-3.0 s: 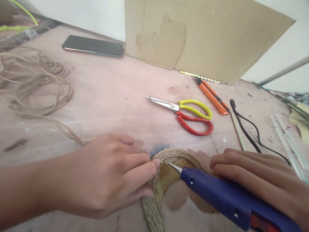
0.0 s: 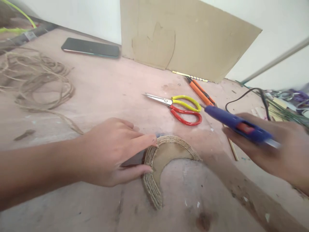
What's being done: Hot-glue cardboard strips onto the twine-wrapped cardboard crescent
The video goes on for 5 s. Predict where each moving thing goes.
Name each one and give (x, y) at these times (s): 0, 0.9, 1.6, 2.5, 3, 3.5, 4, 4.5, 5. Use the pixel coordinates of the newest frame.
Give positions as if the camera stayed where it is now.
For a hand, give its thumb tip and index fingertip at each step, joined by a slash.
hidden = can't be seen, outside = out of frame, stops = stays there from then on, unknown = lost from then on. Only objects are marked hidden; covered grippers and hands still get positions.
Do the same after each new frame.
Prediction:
twine-wrapped cardboard crescent: (162, 152) (168, 166) (164, 162) (168, 167) (168, 168) (167, 167) (166, 166) (167, 162) (167, 166)
loose jute twine: (39, 81) (41, 80) (50, 83) (56, 83) (57, 83) (58, 83) (57, 84) stops
blue hot glue gun: (241, 126) (182, 86) stops
left hand: (150, 164)/(150, 150) (150, 163)/(139, 176) (150, 149)/(143, 161) (150, 155)/(142, 164) (150, 157)/(146, 163) (153, 154)/(140, 165) (151, 151)/(138, 164) (151, 152)/(137, 164) (142, 156)/(138, 168)
right hand: (229, 131)/(228, 126) (188, 171)/(175, 162) (175, 175)/(174, 171) (185, 168)/(177, 173) (181, 172)/(174, 170) (181, 173)/(175, 177) (181, 174)/(174, 177) (182, 177)/(173, 182) (174, 177)/(173, 173)

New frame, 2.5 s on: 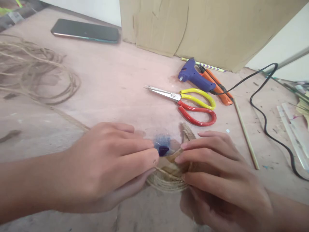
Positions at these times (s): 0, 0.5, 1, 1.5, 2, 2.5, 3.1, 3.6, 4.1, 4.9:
twine-wrapped cardboard crescent: (174, 177) (174, 177) (173, 177) (172, 177) (174, 171) (173, 177) (172, 173) (169, 174) (170, 174) (172, 183)
left hand: (153, 162)/(143, 173) (152, 164)/(148, 172) (157, 162)/(141, 174) (155, 158)/(139, 173) (154, 158)/(137, 174) (144, 163)/(139, 179) (145, 160)/(138, 175) (146, 162)/(137, 178) (153, 161)/(138, 175) (152, 161)/(139, 175)
right hand: (194, 177)/(185, 185) (189, 181)/(181, 180) (190, 183)/(182, 188) (190, 184)/(181, 189) (191, 188)/(180, 195) (182, 189)/(179, 183) (179, 187)/(174, 189) (183, 188)/(171, 189) (190, 183)/(171, 186) (188, 186)/(161, 179)

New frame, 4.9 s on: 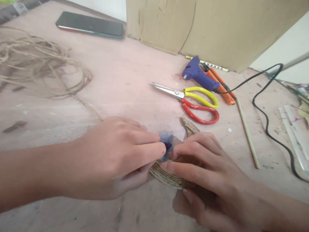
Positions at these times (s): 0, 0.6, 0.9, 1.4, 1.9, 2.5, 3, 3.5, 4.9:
twine-wrapped cardboard crescent: (174, 178) (176, 178) (180, 179) (185, 147) (180, 153) (178, 152) (179, 152) (188, 111) (172, 69)
loose jute twine: (44, 67) (33, 64) (19, 61) (2, 55) (9, 58) (12, 55) (11, 58) hidden (47, 84)
left hand: (154, 156)/(141, 169) (155, 154)/(143, 168) (153, 153)/(142, 168) (171, 178)/(163, 170) (165, 174)/(154, 176) (163, 175)/(153, 183) (169, 176)/(156, 164) (170, 112)/(155, 146) (161, 95)/(138, 109)
right hand: (189, 182)/(163, 173) (188, 182)/(162, 169) (189, 184)/(163, 171) (188, 177)/(174, 176) (188, 174)/(178, 174) (187, 176)/(175, 172) (194, 173)/(184, 172) (189, 168)/(182, 148) (208, 109)/(202, 105)

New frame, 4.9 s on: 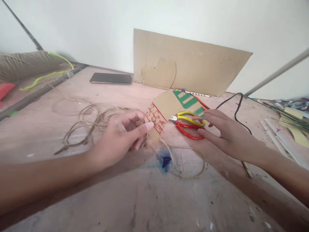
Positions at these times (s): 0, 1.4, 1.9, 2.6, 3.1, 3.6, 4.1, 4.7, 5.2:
twine-wrapped cardboard crescent: (165, 106) (131, 107) (122, 105) (134, 109) (134, 110) (137, 110) (141, 111) (140, 113) (143, 115)
loose jute twine: (99, 122) (88, 97) (85, 98) (90, 97) (91, 97) (91, 97) stops
red and yellow scissors: (184, 122) (199, 124) (220, 137) (210, 153) (209, 154) (208, 155) (206, 159) stops
left hand: (160, 122)/(145, 131) (163, 143)/(151, 139) (158, 132)/(141, 147) (162, 144)/(151, 155) (165, 147)/(158, 156) (163, 151)/(158, 153) (166, 150)/(153, 156) (163, 149)/(160, 150) (164, 151)/(158, 153)
right hand: (198, 127)/(194, 124) (191, 127)/(201, 124) (210, 152)/(210, 134) (202, 163)/(201, 144) (198, 163)/(201, 145) (198, 165)/(200, 143) (197, 166)/(197, 141) (202, 163)/(196, 139) (197, 164)/(196, 138)

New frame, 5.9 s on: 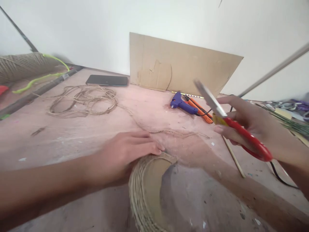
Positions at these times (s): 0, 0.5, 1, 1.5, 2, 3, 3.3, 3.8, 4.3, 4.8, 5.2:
twine-wrapped cardboard crescent: (147, 180) (160, 186) (171, 191) (171, 191) (171, 191) (174, 162) (168, 152) (167, 156) stops
loose jute twine: (86, 101) (86, 101) (86, 101) (93, 101) (91, 103) (92, 105) (95, 103) (103, 105) stops
blue hot glue gun: (182, 104) (182, 104) (183, 105) (190, 108) (187, 99) (227, 78) (223, 142) (212, 172) stops
red and yellow scissors: (229, 124) (167, 112) stops
left hand: (153, 163)/(163, 161) (155, 206)/(169, 180) (158, 164)/(165, 147) (143, 137)/(147, 146) (155, 140)/(164, 136) (161, 189)/(164, 174) (159, 176)/(136, 184) (163, 173)/(167, 151) (160, 172)/(167, 151) (162, 172)/(166, 152) (163, 170)/(166, 153)
right hand: (214, 122)/(206, 109) (181, 104)/(176, 96) (192, 114)/(190, 107) (192, 114)/(190, 106) (194, 103)/(192, 98) (212, 90)/(214, 85) (205, 147)/(204, 146) (194, 166)/(202, 169) unknown

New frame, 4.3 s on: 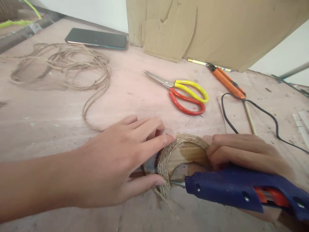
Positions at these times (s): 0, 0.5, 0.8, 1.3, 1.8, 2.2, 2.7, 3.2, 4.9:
loose jute twine: (70, 66) (71, 67) (71, 68) (72, 68) (72, 69) (70, 69) (71, 69) (71, 68) (61, 59)
blue hot glue gun: (243, 191) (242, 192) (242, 190) (242, 188) (241, 185) (240, 179) (237, 170) (239, 159) (263, 98)
left hand: (162, 171)/(173, 146) (165, 173)/(172, 146) (167, 171)/(173, 148) (164, 172)/(175, 146) (166, 171)/(175, 146) (165, 173)/(174, 147) (164, 170)/(175, 146) (163, 171)/(174, 145) (168, 177)/(168, 148)

